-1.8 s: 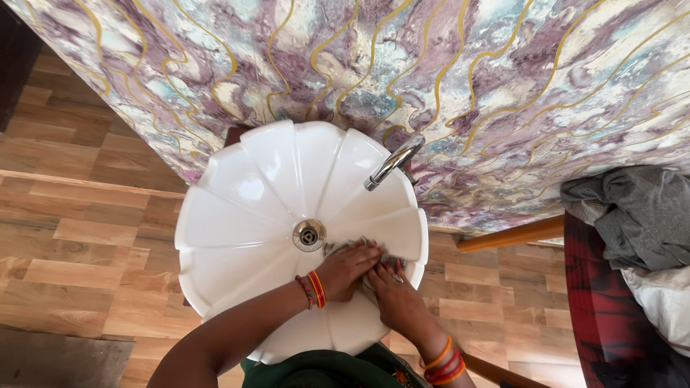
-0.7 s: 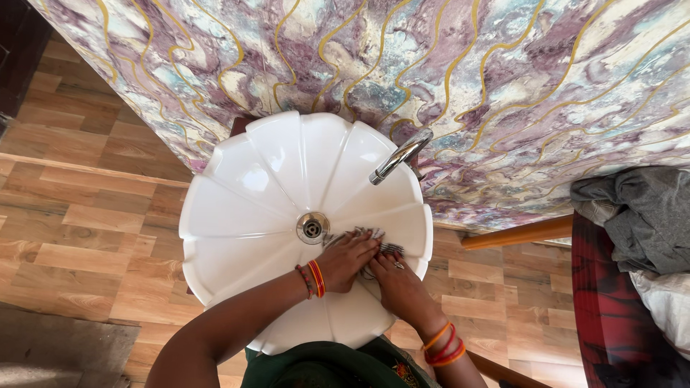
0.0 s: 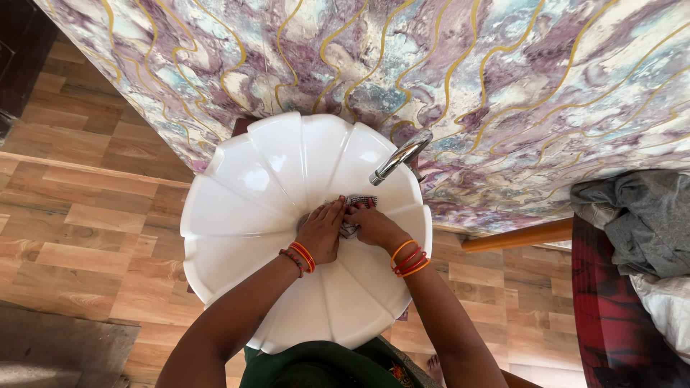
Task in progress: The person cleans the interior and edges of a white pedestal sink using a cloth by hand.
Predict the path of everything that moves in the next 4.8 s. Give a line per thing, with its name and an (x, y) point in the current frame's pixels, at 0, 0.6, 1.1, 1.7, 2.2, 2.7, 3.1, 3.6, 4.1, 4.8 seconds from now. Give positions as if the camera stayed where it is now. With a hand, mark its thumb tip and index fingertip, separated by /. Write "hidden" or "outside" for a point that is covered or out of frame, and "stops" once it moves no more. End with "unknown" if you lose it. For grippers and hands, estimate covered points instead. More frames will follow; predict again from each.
grey and white striped cloth: (347, 217) (376, 252) (353, 219) (366, 246) (362, 225) (349, 213) (355, 240) (310, 306) (266, 241) (283, 189)
left hand: (334, 236)/(342, 204) (359, 266)/(379, 248) (339, 238)/(345, 210) (352, 261)/(364, 244) (348, 247)/(357, 222) (338, 235)/(344, 215) (345, 247)/(347, 236) (297, 326)/(292, 313) (251, 259)/(260, 239) (273, 199)/(285, 172)
right hand: (364, 229)/(345, 220) (395, 281)/(380, 258) (364, 236)/(351, 212) (387, 274)/(371, 246) (376, 253)/(365, 225) (359, 234)/(346, 208) (372, 263)/(357, 235) (324, 327)/(310, 299) (276, 272)/(271, 242) (305, 212)/(297, 184)

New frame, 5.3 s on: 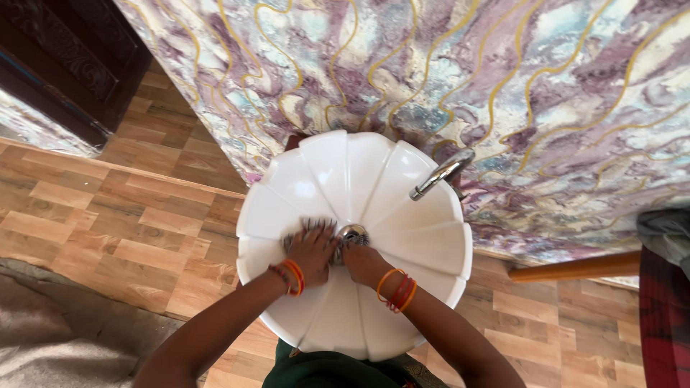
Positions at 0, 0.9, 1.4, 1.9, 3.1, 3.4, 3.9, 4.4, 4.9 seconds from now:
grey and white striped cloth: (333, 246) (385, 234) (377, 175) (369, 187) (393, 276) (400, 248) (397, 243) (373, 287) (310, 309)
left hand: (324, 267)/(336, 237) (373, 250)/(394, 233) (369, 184)/(387, 165) (357, 209)/(373, 185) (374, 300)/(395, 270) (384, 264)/(408, 234) (388, 258)/(403, 227) (361, 304)/(372, 277) (299, 329)/(298, 317)
right hand: (354, 266)/(347, 245) (402, 269)/(397, 241) (386, 207)/(384, 180) (384, 223)/(375, 196) (412, 310)/(394, 282) (413, 291)/(405, 257) (405, 279)/(406, 246) (380, 318)/(381, 290) (308, 337)/(312, 311)

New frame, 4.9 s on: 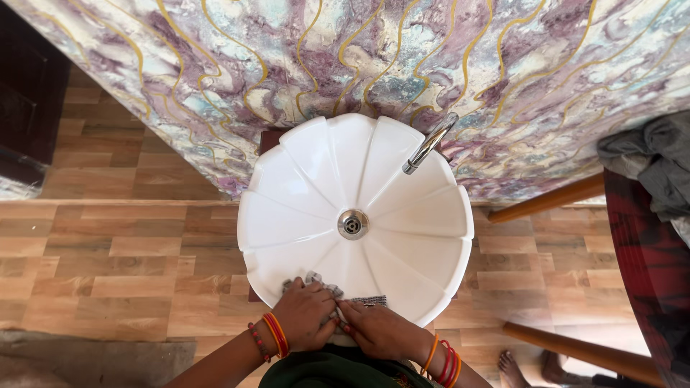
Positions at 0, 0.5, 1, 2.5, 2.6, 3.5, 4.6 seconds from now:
grey and white striped cloth: (339, 302) (310, 264) (313, 252) (330, 267) (341, 283) (413, 239) (387, 283)
left hand: (334, 323)/(329, 312) (297, 284)/(303, 263) (302, 279)/(309, 246) (321, 284)/(322, 269) (333, 305)/(334, 277) (413, 262)/(416, 232) (375, 307)/(379, 277)
right hand: (346, 329)/(341, 303) (312, 292)/(315, 263) (315, 285)/(318, 250) (345, 298)/(338, 264) (355, 309)/(347, 284) (423, 265)/(415, 235) (400, 303)/(389, 273)

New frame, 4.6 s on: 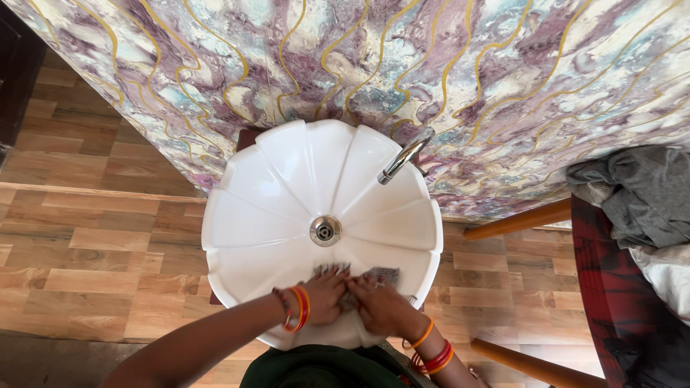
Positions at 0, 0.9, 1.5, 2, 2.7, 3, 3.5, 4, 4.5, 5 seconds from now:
grey and white striped cloth: (353, 285) (343, 269) (319, 304) (311, 268) (351, 297) (361, 271) (366, 205) (342, 161) (326, 188) (315, 242)
left hand: (339, 309)/(346, 279) (333, 295)/(337, 259) (306, 315)/(305, 288) (301, 278)/(308, 244) (335, 317)/(341, 287) (349, 288)/(360, 255) (358, 220)/(373, 193) (331, 178)/(346, 151) (315, 216)/(325, 181) (299, 268)/(309, 235)
right hand: (362, 305)/(354, 274) (356, 292)/(344, 258) (337, 321)/(330, 297) (327, 299)/(323, 271) (375, 313)/(364, 295) (380, 293)/(370, 265) (378, 238)/(377, 207) (355, 199)/(352, 165) (346, 223)/(334, 193) (344, 265)/(325, 239)

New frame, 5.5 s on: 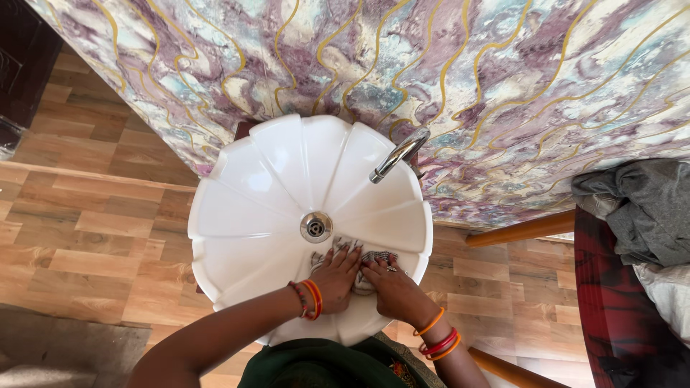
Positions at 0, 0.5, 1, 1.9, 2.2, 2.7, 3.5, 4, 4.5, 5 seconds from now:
grey and white striped cloth: (360, 265) (366, 242) (344, 302) (343, 264) (309, 302) (250, 273) (271, 222) (282, 226) (332, 278) (353, 214)
left hand: (345, 289)/(356, 256) (354, 264)/(367, 235) (330, 324)/(340, 305) (332, 280)/(341, 251) (301, 323)/(304, 301) (249, 281)/(247, 257) (266, 231)/(272, 196) (272, 233)/(281, 205) (317, 294)/(334, 265) (343, 232)/(365, 218)
right hand: (384, 292)/(366, 269) (378, 272)/(370, 247) (363, 323)/(347, 307) (360, 290)/(351, 265) (330, 325)/(318, 311) (267, 310)/(264, 275) (283, 251)/(282, 221) (304, 258)/(292, 223) (353, 306)/(341, 283) (368, 253)/(366, 225)

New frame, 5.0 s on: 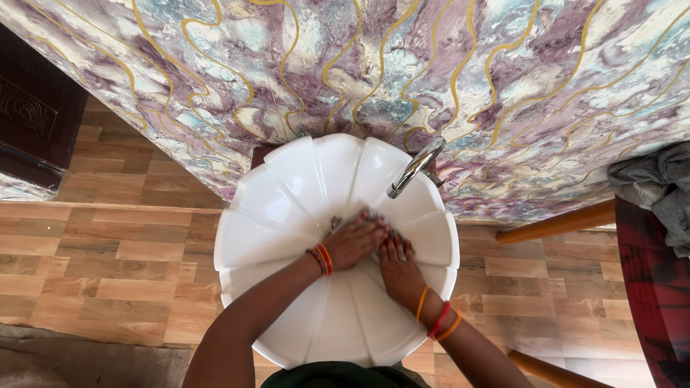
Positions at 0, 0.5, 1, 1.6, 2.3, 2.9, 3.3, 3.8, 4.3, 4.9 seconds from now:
grey and white striped cloth: (373, 232) (345, 172) (341, 178) (317, 226) (333, 301) (390, 314) (322, 335) (335, 328) (392, 278) (385, 193)
left hand: (364, 251)/(386, 236) (332, 190)/(351, 175) (333, 198)/(349, 176) (307, 252)/(317, 223) (323, 324)/(317, 318) (379, 335)/(381, 321) (304, 348)/(306, 337) (315, 342)/(315, 336) (378, 296)/(393, 279) (383, 209)/(388, 199)
right hand: (391, 270)/(387, 242) (364, 212)/(356, 183) (365, 215)/(353, 183) (347, 243)/(325, 227) (359, 314)/(339, 312) (412, 329)/(392, 315) (348, 354)/(323, 334) (369, 360)/(338, 331) (415, 313)/(399, 285) (397, 227)/(397, 200)

